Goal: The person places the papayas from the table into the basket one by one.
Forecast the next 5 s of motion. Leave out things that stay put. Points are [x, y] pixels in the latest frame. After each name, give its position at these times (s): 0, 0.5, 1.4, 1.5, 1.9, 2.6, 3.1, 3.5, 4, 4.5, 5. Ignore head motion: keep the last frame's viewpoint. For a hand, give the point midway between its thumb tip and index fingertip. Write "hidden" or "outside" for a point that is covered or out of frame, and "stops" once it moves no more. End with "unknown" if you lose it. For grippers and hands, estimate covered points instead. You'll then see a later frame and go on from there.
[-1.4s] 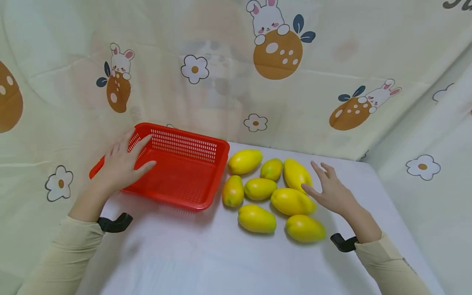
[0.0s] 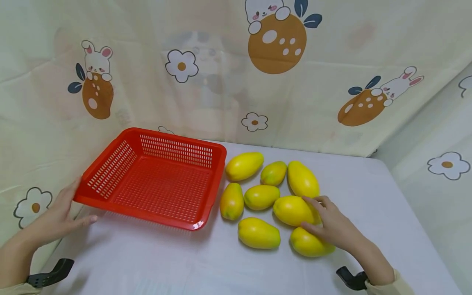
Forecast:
red plastic basket: [155, 179] [158, 177] [167, 174] [166, 174] [165, 173] [163, 172] stops
large yellow papaya: [296, 211] [296, 211] [297, 212] [298, 211] [303, 209] [303, 200] [294, 194] [283, 190] [265, 184] [240, 181] [224, 176]
left hand: [104, 195] [108, 188] [122, 178] stops
right hand: [306, 208] [308, 207] [308, 207] [308, 207] [314, 205] [313, 198] [305, 193] [294, 189] [276, 182] [252, 179] [235, 175]

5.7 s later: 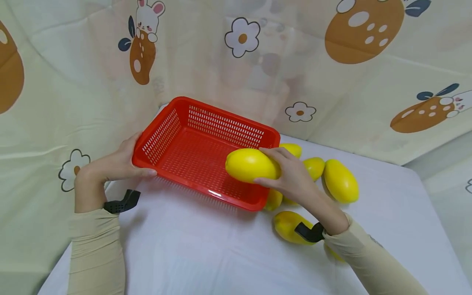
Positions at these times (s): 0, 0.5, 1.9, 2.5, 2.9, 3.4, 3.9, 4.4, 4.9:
large yellow papaya: [253, 166] [238, 173] [228, 180] stops
right hand: [263, 163] [246, 170] [235, 177] [238, 177] [258, 171] [317, 178] [346, 196] [338, 213] [343, 223]

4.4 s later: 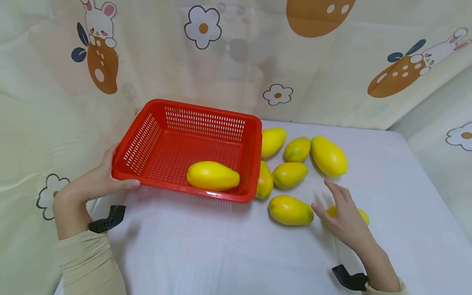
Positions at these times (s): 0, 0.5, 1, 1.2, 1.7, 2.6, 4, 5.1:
yellow papaya with green tip: [347, 219] [347, 219] [347, 219] [350, 221] [350, 218] [351, 215] [359, 208] [357, 198]
right hand: [324, 190] [330, 200] [339, 210] [345, 211] [350, 209] [355, 208] [365, 201] [365, 191]

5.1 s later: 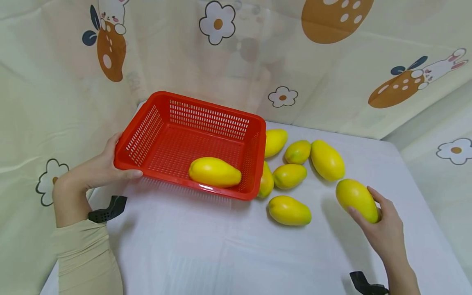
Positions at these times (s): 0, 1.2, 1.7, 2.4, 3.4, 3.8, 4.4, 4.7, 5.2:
yellow papaya with green tip: [358, 202] [340, 183] [332, 175] [317, 163] [285, 151] [273, 149] [253, 150] [249, 149] [244, 153]
right hand: [363, 196] [346, 179] [337, 171] [324, 160] [290, 149] [278, 148] [257, 148] [252, 147] [247, 152]

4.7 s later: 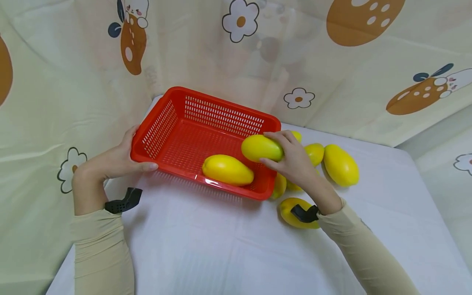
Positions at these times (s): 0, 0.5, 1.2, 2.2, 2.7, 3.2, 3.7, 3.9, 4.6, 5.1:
yellow papaya with green tip: [263, 149] [257, 153] [254, 156] [249, 158] stops
right hand: [268, 147] [262, 152] [258, 154] [257, 165] [276, 164] [317, 157] [343, 152] [344, 151] [337, 155] [335, 158]

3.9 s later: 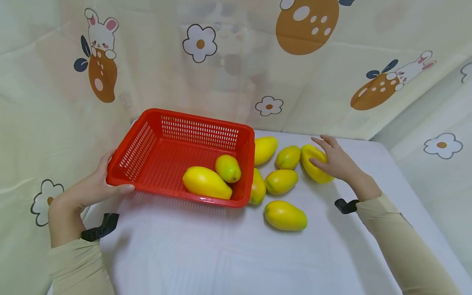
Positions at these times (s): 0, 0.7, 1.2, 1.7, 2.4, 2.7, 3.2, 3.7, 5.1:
long yellow papaya: [317, 164] [315, 164] [315, 163] [315, 163] [315, 164] [315, 164] [318, 160] [320, 155] [307, 146]
right hand: [315, 149] [311, 154] [310, 157] [310, 158] [313, 156] [312, 156] [315, 152] [317, 147] [305, 141]

